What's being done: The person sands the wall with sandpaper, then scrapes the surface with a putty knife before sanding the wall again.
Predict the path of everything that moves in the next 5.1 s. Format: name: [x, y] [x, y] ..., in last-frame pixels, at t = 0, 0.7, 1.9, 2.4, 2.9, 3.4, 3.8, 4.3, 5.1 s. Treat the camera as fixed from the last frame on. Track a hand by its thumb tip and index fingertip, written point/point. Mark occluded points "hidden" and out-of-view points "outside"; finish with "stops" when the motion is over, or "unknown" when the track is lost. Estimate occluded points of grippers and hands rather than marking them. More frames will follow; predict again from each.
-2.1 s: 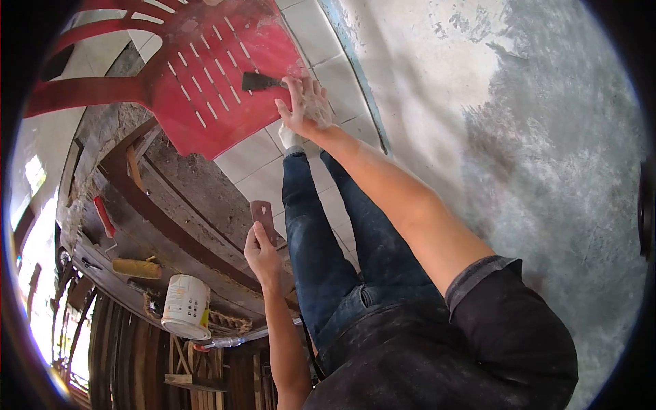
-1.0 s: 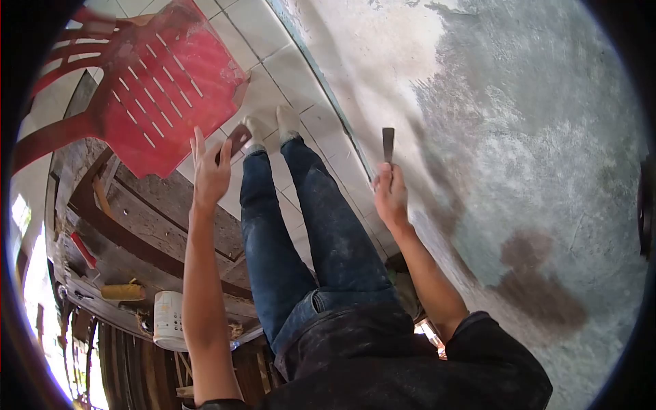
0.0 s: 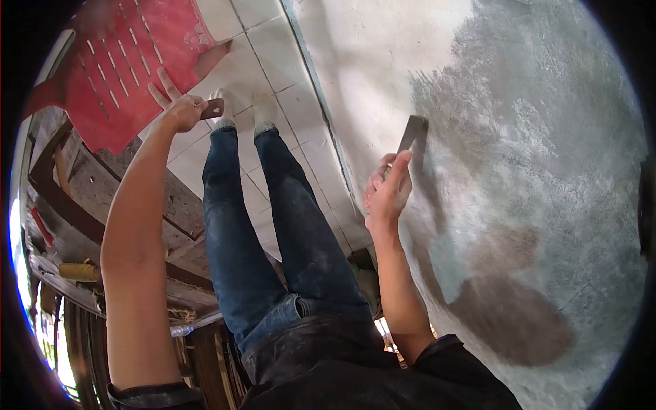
metal putty knife: [403, 150] [405, 171] [400, 139] [401, 141] [407, 154] [411, 158] [408, 151] [409, 161] [406, 151]
right hand: [411, 152]/[381, 166] [415, 172]/[388, 190] [412, 139]/[382, 159] [413, 142]/[385, 162] [417, 154]/[391, 173] [427, 155]/[398, 176] [422, 149]/[393, 169] [421, 156]/[395, 176] [417, 148]/[392, 169]

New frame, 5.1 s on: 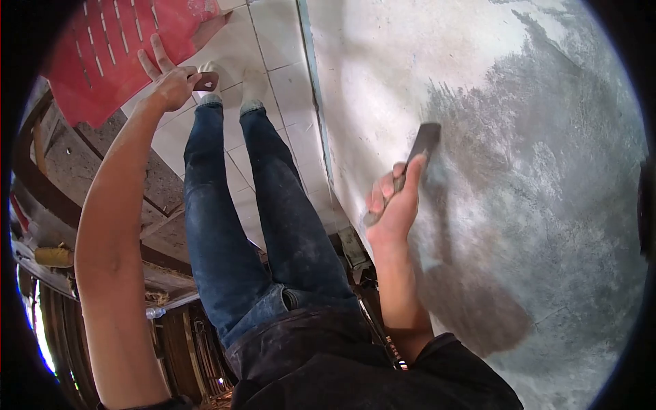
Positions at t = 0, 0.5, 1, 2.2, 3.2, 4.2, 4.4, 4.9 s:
metal putty knife: [414, 160] [429, 145] [461, 147] [353, 309] [449, 386] outside hidden outside
reddish-brown sandpaper: [205, 81] [203, 82] [204, 82] [266, 308] outside outside outside outside
left hand: [198, 73]/[191, 78] [197, 74]/[191, 80] [197, 74]/[191, 82] [261, 310]/[268, 281] outside outside unknown
right hand: [426, 159]/[397, 175] [445, 141]/[411, 158] [466, 159]/[433, 134] [360, 331]/[372, 261] [439, 393]/[456, 376] outside outside outside

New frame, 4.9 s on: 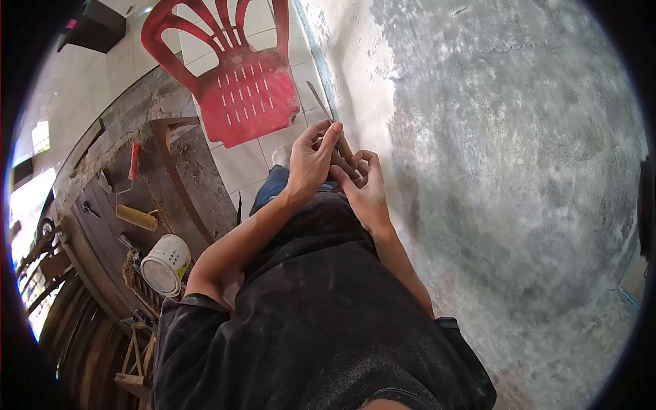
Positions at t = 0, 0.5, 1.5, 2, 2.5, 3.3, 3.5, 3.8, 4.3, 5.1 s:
metal putty knife: [332, 123] [315, 123] [388, 117] [383, 118] [381, 117] [386, 123] [383, 121] [382, 122] [385, 124] [378, 118]
reddish-brown sandpaper: [342, 167] [383, 185] [465, 147] [448, 150] stops
left hand: [336, 126]/[338, 127] [319, 119]/[329, 125] [390, 123]/[386, 114] [386, 122]/[384, 115] [384, 124]/[383, 117] [386, 128]/[385, 120] [383, 127]/[383, 121] [384, 129]/[384, 127] [385, 127]/[383, 119] [380, 124]/[378, 118]
right hand: [336, 168]/[350, 158] [390, 186]/[399, 168] [473, 156]/[477, 138] [461, 155]/[460, 133] [460, 152]/[458, 131] stops

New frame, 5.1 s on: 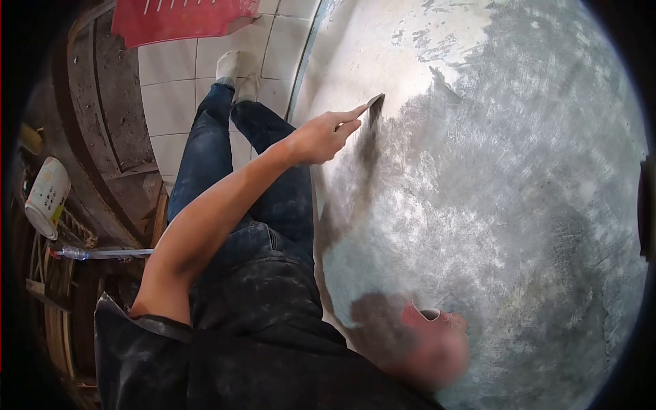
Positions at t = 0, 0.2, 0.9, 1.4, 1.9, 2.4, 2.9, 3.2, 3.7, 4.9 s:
metal putty knife: [362, 111] [363, 130] [371, 136] [371, 121] [379, 133] [376, 111] [383, 133] [385, 125] [378, 107] [388, 118]
left hand: [358, 126]/[363, 106] [360, 138]/[366, 116] [367, 150]/[376, 126] [371, 131]/[373, 116] [381, 137]/[383, 118] [387, 111]/[390, 92] [383, 141]/[382, 124] [383, 141]/[386, 121] [386, 110]/[391, 92] [389, 125]/[393, 106]
right hand: [427, 345]/[458, 329] [426, 343]/[458, 329] [424, 345]/[454, 329] [427, 337]/[456, 323] [425, 339]/[456, 322] [423, 341]/[455, 323] [425, 339]/[456, 321] [423, 339]/[456, 321] [424, 336]/[454, 319] [424, 333]/[455, 315]

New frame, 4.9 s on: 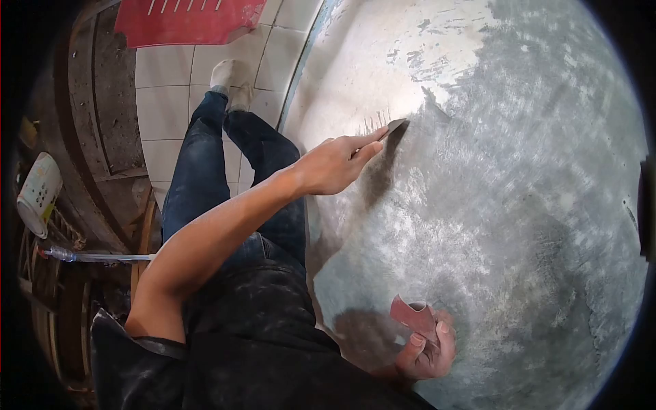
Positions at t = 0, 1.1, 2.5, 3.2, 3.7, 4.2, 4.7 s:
metal putty knife: [381, 135] [391, 110] [401, 99] [405, 67] [226, 24] outside outside
reddish-brown sandpaper: [415, 319] [414, 316] [406, 310] [410, 305] [346, 204] [240, 120] [253, 105]
left hand: [382, 142]/[385, 123] [390, 123]/[391, 107] [406, 113]/[406, 91] [407, 78]/[401, 64] [232, 32]/[233, 28] outside [243, 86]/[244, 98]
right hand: [416, 337]/[444, 319] [411, 337]/[441, 318] [411, 334]/[443, 317] [412, 332]/[440, 316] [346, 219]/[364, 203] [244, 127]/[250, 114] [251, 99]/[250, 93]

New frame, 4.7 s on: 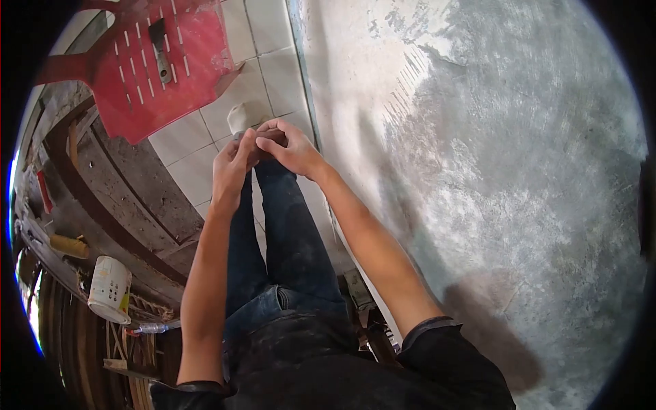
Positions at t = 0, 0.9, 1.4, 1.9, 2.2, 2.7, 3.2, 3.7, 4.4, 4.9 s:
reddish-brown sandpaper: [266, 143] [274, 160] [217, 248] [230, 380] [194, 378] [147, 346] [139, 338] [146, 340] [176, 343] [182, 326]
left hand: [246, 133]/[256, 141] [275, 166]/[265, 154] [218, 251]/[202, 236] [230, 389]/[215, 381] [197, 379]/[174, 370] [147, 349]/[127, 332] [138, 341]/[120, 325] [146, 343]/[129, 327] [174, 345]/[154, 329] [183, 329]/[165, 309]
right hand: [261, 140]/[259, 134] [287, 148]/[281, 128] [224, 243]/[203, 220] [207, 373]/[189, 364] [207, 339]/[186, 309] [339, 341]/[335, 329] [325, 323]/[325, 308] [323, 316]/[322, 301] [341, 288]/[337, 272] [367, 290]/[364, 278]

